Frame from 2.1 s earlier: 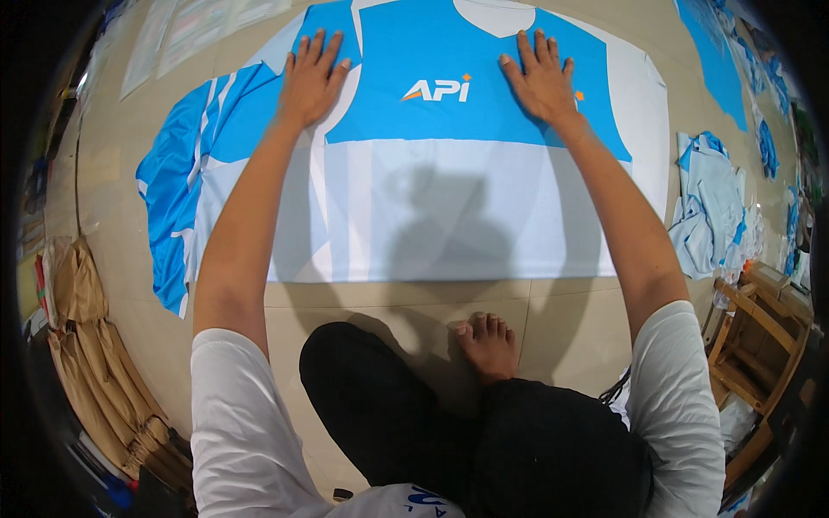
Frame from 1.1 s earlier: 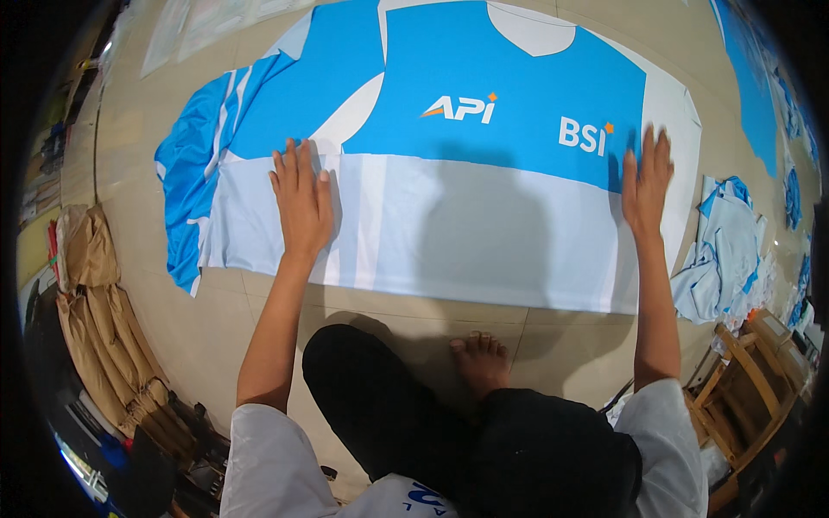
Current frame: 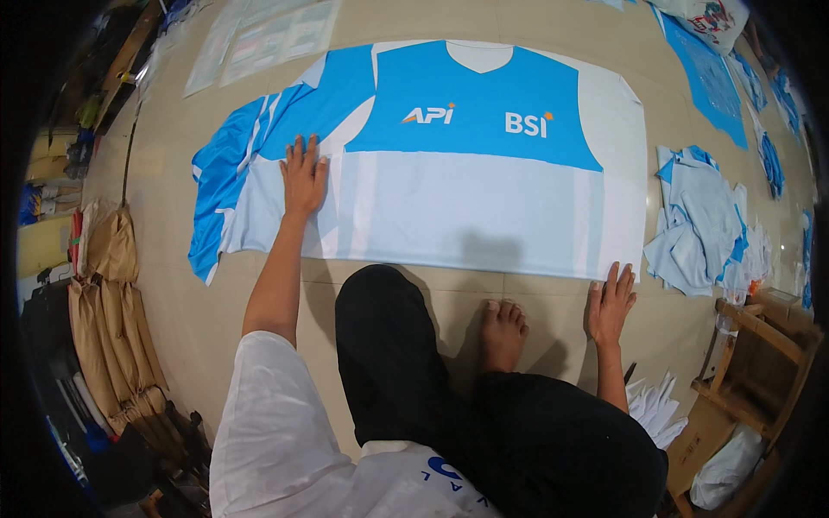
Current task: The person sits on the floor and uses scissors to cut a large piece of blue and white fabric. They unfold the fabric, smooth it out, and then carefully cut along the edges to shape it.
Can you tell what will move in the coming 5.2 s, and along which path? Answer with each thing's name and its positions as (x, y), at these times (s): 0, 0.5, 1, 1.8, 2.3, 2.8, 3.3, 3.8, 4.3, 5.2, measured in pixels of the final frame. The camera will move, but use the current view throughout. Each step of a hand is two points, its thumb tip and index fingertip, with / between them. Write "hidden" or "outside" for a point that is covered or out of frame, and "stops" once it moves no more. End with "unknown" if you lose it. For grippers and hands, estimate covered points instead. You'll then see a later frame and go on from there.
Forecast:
blue and white printed fabric: (427, 153) (425, 155) (428, 159) (429, 160) (426, 160) (435, 165) (437, 173) (416, 174) (417, 182) (414, 170)
left hand: (321, 159)/(310, 137) (288, 168)/(270, 152) (306, 131)/(298, 111) (324, 123)/(320, 99) (327, 120)/(321, 96) (325, 91)/(315, 71) (321, 89)/(311, 69) (312, 84)/(308, 69) (309, 89)/(301, 73) (307, 113)/(298, 93)

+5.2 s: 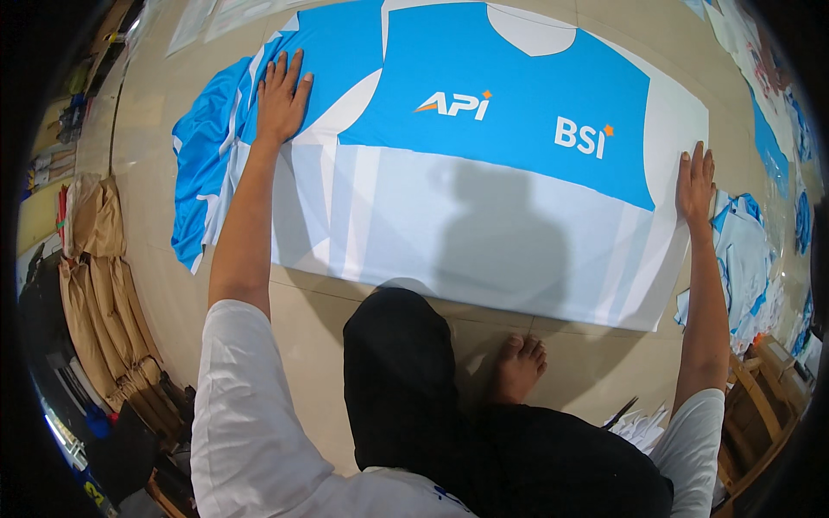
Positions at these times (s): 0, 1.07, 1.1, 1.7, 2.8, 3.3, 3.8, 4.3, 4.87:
blue and white printed fabric: (440, 155) (481, 141) stops
black-handled scissors: (618, 416) hidden hidden (614, 432) (625, 427) (601, 384) (603, 374) (611, 381) (610, 365)
left hand: (310, 76)/(299, 49) (345, 133)/(323, 103) (349, 135)/(326, 104) (454, 138)/(443, 94) (586, 270)/(588, 226) (589, 269)/(591, 226) unknown
right hand: (684, 155)/(700, 141) (649, 271)/(676, 255) (646, 279)/(673, 262) (574, 429)/(585, 426) (603, 432)/(600, 431) (572, 392)/(571, 399) (575, 377)/(570, 387) (589, 379)/(572, 391) (578, 365)/(573, 377)

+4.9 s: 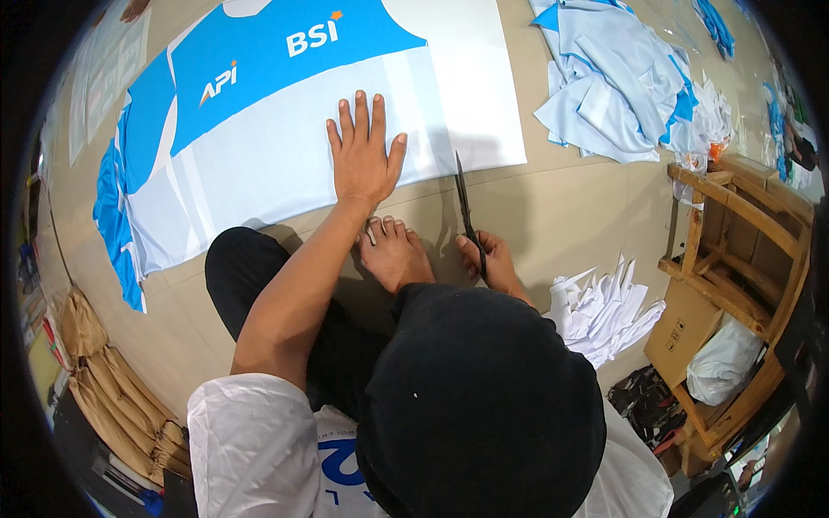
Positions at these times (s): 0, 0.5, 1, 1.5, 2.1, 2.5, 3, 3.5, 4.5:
black-handled scissors: (466, 215) (467, 212) (467, 211) (467, 211) (467, 203) (465, 197) (464, 190) (462, 180) (460, 166)
right hand: (458, 237)/(466, 254) (458, 232)/(466, 250) (458, 233)/(466, 250) (459, 235)/(467, 252) (459, 229)/(465, 244) (456, 224)/(464, 239) (457, 218)/(462, 234) (453, 207)/(463, 224) (452, 196)/(459, 211)

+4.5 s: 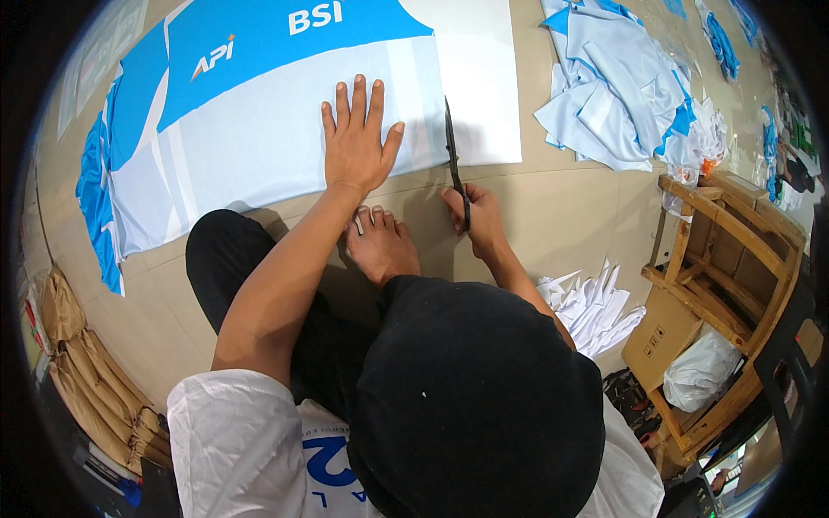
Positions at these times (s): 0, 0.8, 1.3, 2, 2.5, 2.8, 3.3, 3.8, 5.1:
black-handled scissors: (453, 161) (452, 146) (452, 142) (451, 132) (450, 131) (450, 120) (449, 117) (448, 105) (445, 97)
right hand: (443, 190)/(449, 205) (441, 175)/(450, 191) (441, 171)/(449, 186) (440, 159)/(451, 177) (438, 158)/(448, 175) (438, 146)/(451, 166) (437, 144)/(447, 160) (437, 132)/(448, 150) (435, 125)/(448, 141)

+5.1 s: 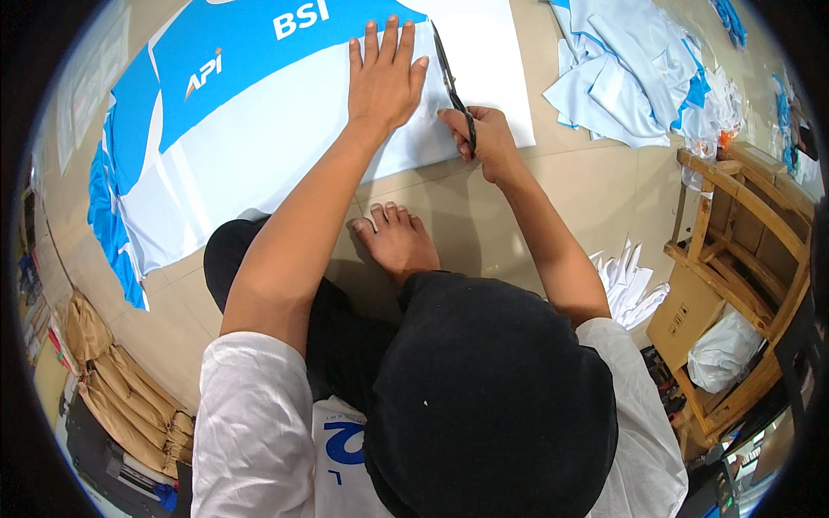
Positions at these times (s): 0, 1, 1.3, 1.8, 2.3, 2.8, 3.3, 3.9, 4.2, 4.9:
black-handled scissors: (449, 84) (448, 81) (449, 76) (448, 76) (448, 75) (447, 75) (467, 69) (493, 38) (489, 35) (487, 34)
right hand: (442, 114)/(457, 129) (441, 111)/(454, 125) (440, 107)/(454, 121) (440, 108)/(453, 121) (439, 107)/(454, 120) (439, 107)/(452, 119) (465, 94)/(482, 112) (511, 61)/(536, 69) (510, 57)/(532, 63) (506, 52)/(531, 60)

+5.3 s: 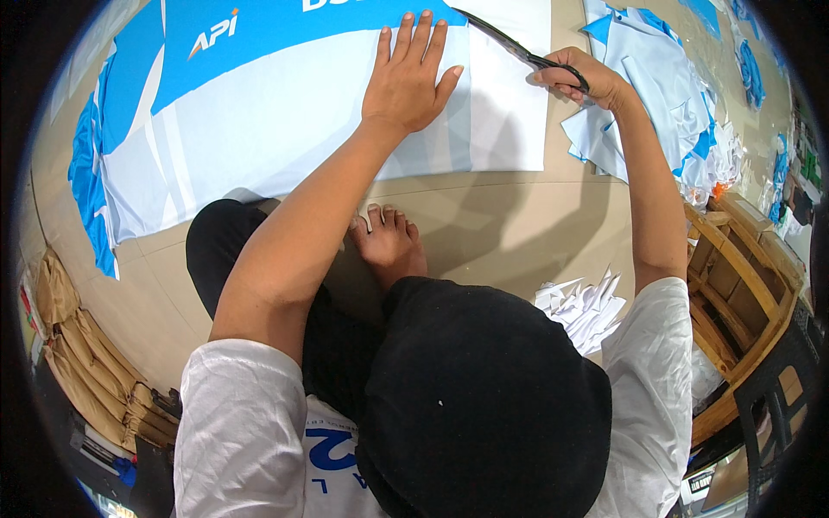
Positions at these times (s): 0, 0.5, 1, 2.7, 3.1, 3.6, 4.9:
black-handled scissors: (519, 51) (514, 50) (509, 52) (488, 48) (480, 49) (472, 39) (460, 36)
right hand: (535, 77)/(557, 88) (525, 77)/(548, 89) (518, 79)/(537, 93) (493, 77)/(509, 91) (483, 80)/(499, 94) (474, 70)/(490, 85) (456, 62)/(471, 79)

